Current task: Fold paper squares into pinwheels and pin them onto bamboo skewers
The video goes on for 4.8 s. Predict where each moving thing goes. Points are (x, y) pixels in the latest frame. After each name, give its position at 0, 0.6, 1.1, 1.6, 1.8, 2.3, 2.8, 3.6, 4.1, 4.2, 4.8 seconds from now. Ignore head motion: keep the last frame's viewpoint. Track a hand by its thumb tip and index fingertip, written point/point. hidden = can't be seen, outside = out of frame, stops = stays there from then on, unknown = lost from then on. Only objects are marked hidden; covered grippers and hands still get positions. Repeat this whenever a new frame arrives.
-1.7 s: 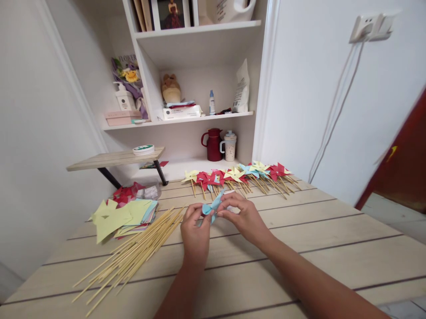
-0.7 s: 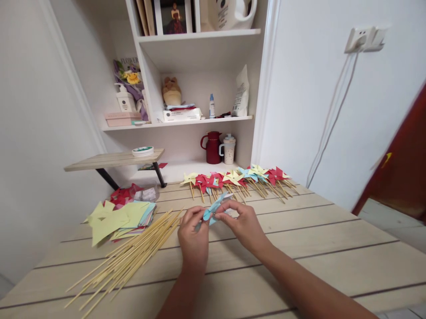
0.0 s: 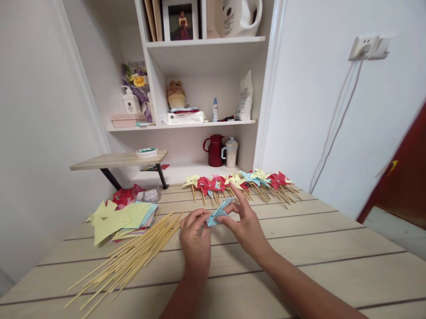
light blue paper pinwheel: (218, 214) (218, 213) (217, 212) (219, 215) (218, 219) (220, 223) (219, 221) stops
right hand: (220, 215)/(229, 185) (219, 216)/(221, 219) (218, 215)/(221, 218) (218, 218)/(216, 214) (217, 220)/(217, 218) (222, 219)/(223, 220) (220, 219)/(220, 218) (221, 218)/(218, 217) (219, 217)/(220, 216) stops

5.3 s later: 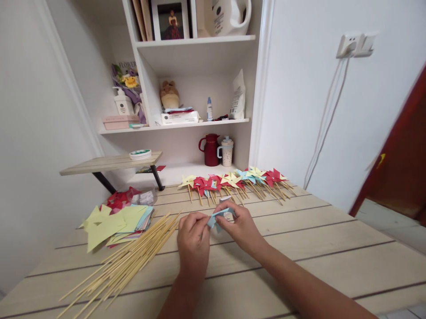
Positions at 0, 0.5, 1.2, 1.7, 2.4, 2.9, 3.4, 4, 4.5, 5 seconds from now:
light blue paper pinwheel: (216, 217) (209, 217) (222, 225) (222, 226) (223, 227) (220, 215) (221, 218) (224, 227) (224, 231) (226, 222)
right hand: (217, 217)/(216, 217) (213, 217)/(212, 209) (220, 221)/(220, 219) (221, 223)/(218, 219) (219, 223)/(218, 224) (217, 217)/(220, 215) (217, 220)/(218, 215) (220, 224)/(223, 219) (223, 223)/(220, 227) (225, 216)/(222, 217)

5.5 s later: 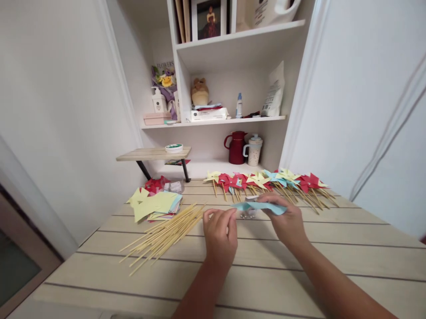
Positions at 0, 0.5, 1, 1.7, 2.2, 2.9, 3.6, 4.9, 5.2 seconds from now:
light blue paper pinwheel: (254, 206) (254, 206) (255, 205) (253, 207) (252, 209) (260, 196) (273, 186) (262, 221) (260, 219)
bamboo skewer: hidden hidden hidden hidden (163, 220) (210, 215) (254, 225) (242, 208) (241, 207)
left hand: (233, 216)/(239, 213) (190, 232)/(195, 233) (172, 221)/(172, 224) (174, 223)/(172, 227) (171, 221)/(170, 227) (193, 225)/(198, 232) (253, 234)/(255, 232) (247, 210)/(250, 214) (244, 209)/(245, 210)
right hand: (259, 206)/(260, 203) (255, 205)/(258, 203) (257, 205)/(259, 203) (255, 207)/(256, 204) (253, 208)/(254, 205) (263, 195)/(265, 194) (273, 187)/(275, 189) (263, 215)/(262, 213) (262, 214)/(262, 212)

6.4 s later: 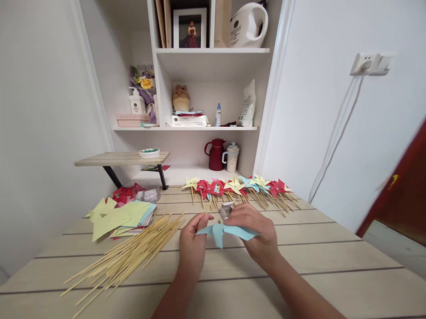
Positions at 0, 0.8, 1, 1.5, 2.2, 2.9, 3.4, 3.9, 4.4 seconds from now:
light blue paper pinwheel: (223, 231) (226, 229) (227, 230) (230, 229) (230, 228) (235, 230) (238, 231) (239, 229) (196, 201)
bamboo skewer: (205, 213) (217, 217) (219, 218) (224, 218) (225, 219) (226, 225) (225, 227) (225, 225) (197, 235)
left hand: (208, 216)/(212, 220) (217, 230)/(220, 232) (218, 234)/(221, 231) (221, 234)/(226, 229) (221, 232)/(225, 225) (217, 233)/(225, 231) (214, 233)/(221, 228) (214, 233)/(221, 227) (201, 215)/(204, 214)
right hand: (230, 226)/(224, 224) (233, 224)/(228, 221) (233, 223)/(229, 221) (235, 222)/(233, 221) (235, 221)/(233, 220) (238, 224)/(238, 215) (237, 227)/(234, 223) (237, 224)/(237, 213) (232, 206)/(231, 199)

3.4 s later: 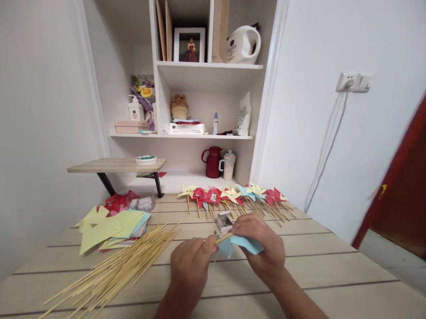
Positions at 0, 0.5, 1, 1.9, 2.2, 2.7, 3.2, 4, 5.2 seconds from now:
light blue paper pinwheel: (235, 244) (235, 242) (193, 211) (186, 212) (186, 211) (188, 209) (188, 205) (213, 183) (222, 184)
bamboo skewer: (222, 239) (221, 237) (193, 247) (192, 247) (193, 247) (194, 241) (195, 239) (215, 212) hidden
left hand: (210, 245)/(217, 240) (211, 245)/(217, 239) (198, 225)/(201, 225) (196, 227)/(194, 225) (194, 227)/(194, 225) (196, 226)/(198, 225) (197, 225)/(199, 229) (190, 223)/(194, 223) (211, 244)/(217, 254)
right hand: (234, 239)/(231, 235) (234, 236)/(234, 224) (229, 216)/(228, 208) (196, 264)/(198, 266) (196, 271)/(199, 275) (195, 264)/(199, 270) (199, 244)/(198, 261) (213, 227)/(216, 237) (230, 201)/(232, 198)

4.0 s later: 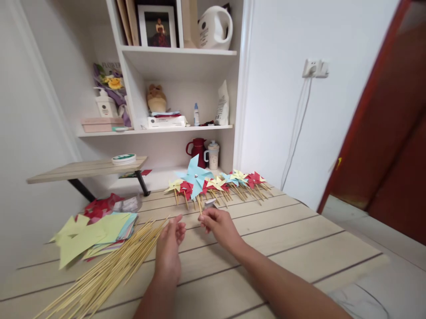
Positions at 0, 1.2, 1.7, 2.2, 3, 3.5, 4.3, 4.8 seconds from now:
light blue paper pinwheel: (196, 176) (206, 175) (187, 174) (180, 182) (177, 183) (177, 185) (179, 189) (179, 189)
bamboo skewer: (200, 204) hidden hidden (184, 200) (180, 196) (181, 198) (182, 202) (182, 202)
left hand: (177, 217)/(181, 217) (200, 233)/(205, 240) (201, 234)/(206, 242) (201, 235)/(206, 242) (201, 238)/(206, 241) (200, 240)/(205, 242) (200, 238)/(204, 240) (202, 241)/(204, 242)
right hand: (199, 218)/(202, 226) (215, 190)/(217, 187) (203, 193)/(204, 190) (192, 198)/(193, 196) (185, 201)/(186, 200) unknown

